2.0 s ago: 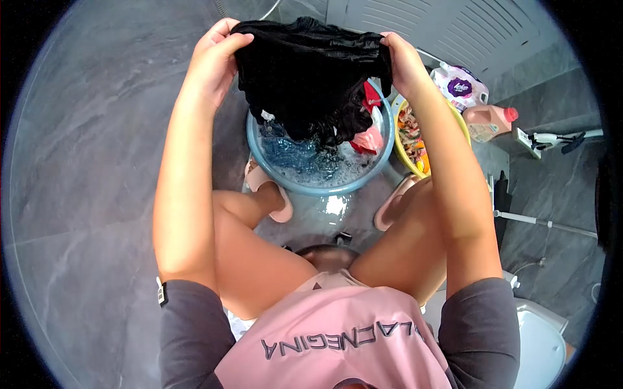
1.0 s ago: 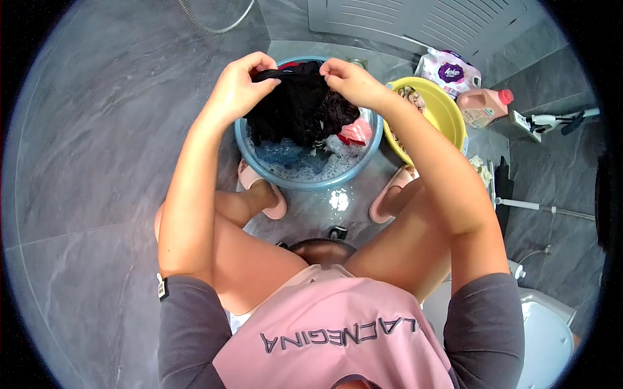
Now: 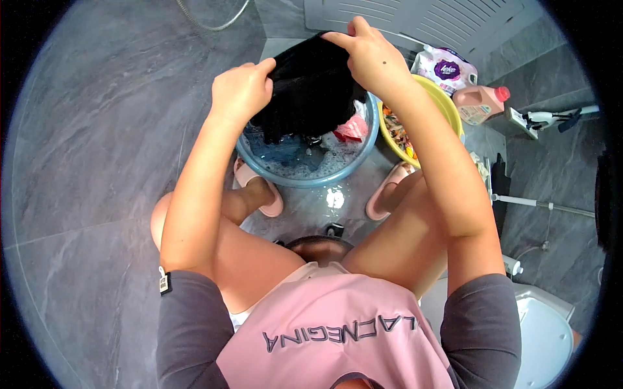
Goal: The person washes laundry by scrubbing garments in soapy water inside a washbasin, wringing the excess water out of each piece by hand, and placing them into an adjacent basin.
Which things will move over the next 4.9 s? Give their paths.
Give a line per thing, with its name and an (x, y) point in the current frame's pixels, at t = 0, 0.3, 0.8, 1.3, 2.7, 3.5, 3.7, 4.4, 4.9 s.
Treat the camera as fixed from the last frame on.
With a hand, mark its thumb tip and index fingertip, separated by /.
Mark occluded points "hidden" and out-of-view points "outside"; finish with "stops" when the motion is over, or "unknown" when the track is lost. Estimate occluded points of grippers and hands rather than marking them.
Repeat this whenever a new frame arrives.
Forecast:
black garment: (307, 89) (312, 79) (306, 57) (310, 73) (299, 125) (296, 81) (294, 76) (296, 93) (301, 117)
left hand: (268, 79)/(269, 70) (258, 90)/(274, 59) (246, 71)/(256, 29) (257, 61)/(254, 17) (293, 136)/(285, 122) (249, 95)/(253, 62) (250, 84)/(244, 45) (264, 102)/(255, 82) (286, 142)/(280, 123)
right hand: (356, 54)/(327, 37) (365, 50)/(346, 17) (382, 22)/outside (353, 27)/outside (305, 128)/(308, 125) (340, 71)/(336, 36) (346, 59)/(351, 12) (331, 95)/(330, 61) (323, 128)/(318, 108)

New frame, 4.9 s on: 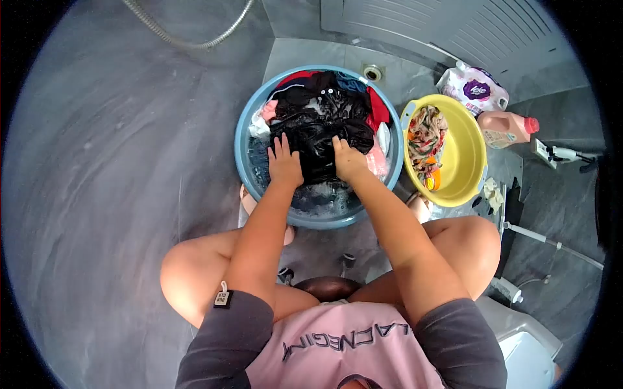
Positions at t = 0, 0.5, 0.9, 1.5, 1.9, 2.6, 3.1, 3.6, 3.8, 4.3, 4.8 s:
black garment: (316, 148) (310, 140) (311, 141) (310, 139) (332, 196) (399, 100) (329, 151) (321, 174) (314, 192) (306, 200) (316, 203)
left hand: (299, 177)/(292, 153) (301, 153)/(295, 138) (301, 156)/(294, 138) (258, 127)/(264, 111) (339, 159)/(348, 109) (341, 131)/(337, 115) (308, 147)/(312, 117) (343, 156)/(302, 88) (349, 150)/(332, 101) (323, 133)/(301, 140) (331, 143)/(321, 149)
right hand: (342, 162)/(336, 137) (326, 150)/(324, 138) (326, 152)/(326, 138) (346, 108)/(351, 76) (334, 148)/(362, 68) (478, 95)/(470, 54) (350, 189)/(364, 109) (293, 164)/(293, 131) (277, 174)/(276, 134) (267, 177)/(261, 149) (281, 186)/(278, 162)

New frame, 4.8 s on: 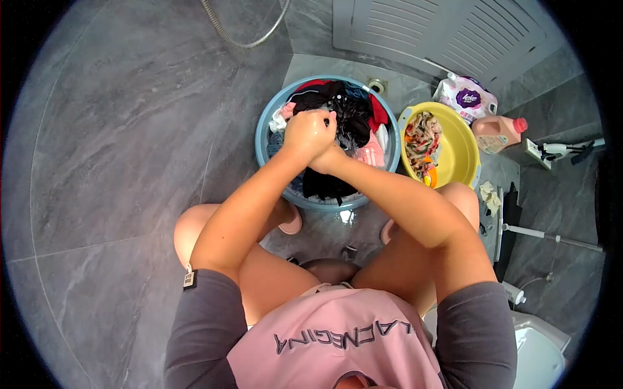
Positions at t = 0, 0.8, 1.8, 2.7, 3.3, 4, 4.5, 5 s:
black garment: (323, 167) (336, 109) (326, 99) (352, 108) (356, 121) (313, 117) (328, 158) (346, 142)
left hand: (335, 115)/(328, 122) (350, 139)/(343, 121) (352, 144)/(342, 107) (345, 134)/(333, 108) (349, 139)/(341, 120) (311, 89)/(334, 111) (341, 131)/(363, 168) (339, 157)/(346, 111)
right hand: (296, 154)/(294, 138) (307, 88)/(317, 88) (293, 109)/(307, 89) (301, 158)/(302, 151) (307, 162)/(306, 151) (359, 110)/(348, 88) (367, 121)/(354, 111) (360, 152)/(348, 131)

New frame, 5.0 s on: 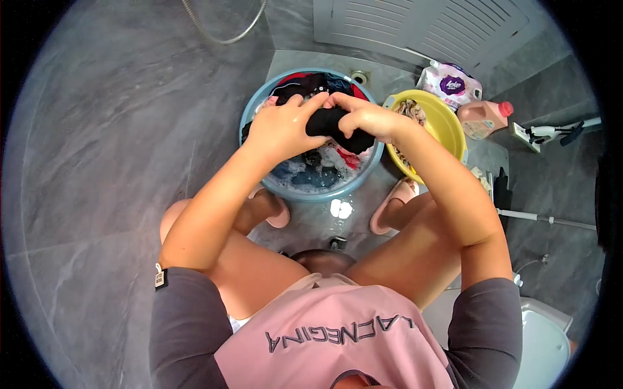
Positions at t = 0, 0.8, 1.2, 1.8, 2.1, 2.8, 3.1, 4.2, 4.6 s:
black garment: (326, 124) (327, 173) (325, 175) (320, 132) (315, 122) (312, 142) (311, 149) (360, 177) (329, 193)
left hand: (320, 140)/(325, 92) (353, 140)/(362, 162) (353, 158)/(357, 175) (320, 148)/(318, 131) (298, 125)/(299, 113) (308, 120)/(309, 117) (305, 154)/(322, 134) (353, 195)/(369, 223) (324, 187)/(348, 222)
right hand: (341, 133)/(327, 113) (354, 130)/(336, 130) (351, 123)/(340, 115) (344, 121)/(340, 113) (329, 138)/(334, 125) (310, 171)/(309, 164) (314, 170)/(313, 166) (365, 147)/(372, 134) (347, 154)/(338, 133)

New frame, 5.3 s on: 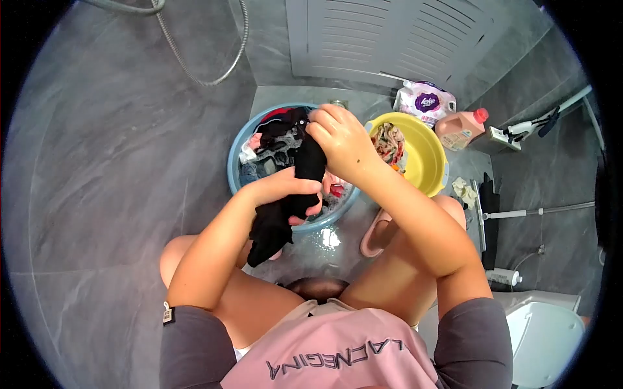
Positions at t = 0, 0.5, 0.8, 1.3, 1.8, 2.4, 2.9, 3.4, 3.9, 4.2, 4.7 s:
black garment: (302, 185) (310, 174) (305, 172) (285, 131) (277, 123) (305, 153) (297, 141) (268, 122) (293, 138) (298, 143) (260, 121)
left hand: (323, 189)/(328, 193) (326, 189)/(321, 186) (304, 193)/(294, 175) (274, 155)/(269, 131) (259, 136)/(256, 121) (295, 146)/(289, 142) (287, 151)/(283, 134) (294, 134)/(291, 130) (306, 160)/(293, 149) (303, 166)/(288, 161) (285, 127)/(274, 133)
right hand: (315, 142)/(312, 129) (329, 150)/(317, 139) (327, 156)/(325, 150) (306, 119)/(306, 115) (279, 140)/(276, 131) (300, 177)/(300, 170) (295, 161)/(295, 152) (281, 171)/(277, 146) (262, 188)/(260, 172) (264, 188)/(263, 178) (261, 183)/(264, 150)

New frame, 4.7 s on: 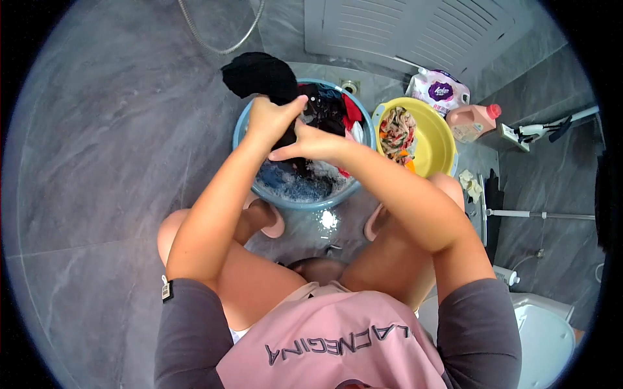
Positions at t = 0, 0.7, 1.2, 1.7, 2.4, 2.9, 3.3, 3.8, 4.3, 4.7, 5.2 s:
black garment: (274, 92) (301, 76) (306, 90) (299, 104) (312, 100) (312, 88) (300, 117) (300, 130) (339, 106) (379, 130) (417, 142)
left hand: (300, 99)/(288, 105) (329, 126)/(329, 119) (333, 141)/(331, 145) (325, 150)/(320, 149) (334, 150)/(328, 147) (330, 141)/(328, 141) (337, 153)/(330, 148) (335, 162)/(326, 159) (300, 103)/(308, 99) (365, 137)/(360, 120) (404, 140)/(401, 125)
right hand: (273, 156)/(276, 122) (303, 97)/(298, 84) (308, 108)/(313, 104) (302, 122)/(309, 114) (314, 117)/(316, 111) (315, 106)/(318, 98) (305, 128)/(315, 112) (308, 139)/(316, 120) (350, 141)/(359, 118) (386, 143)/(388, 121) (432, 162)/(436, 146)

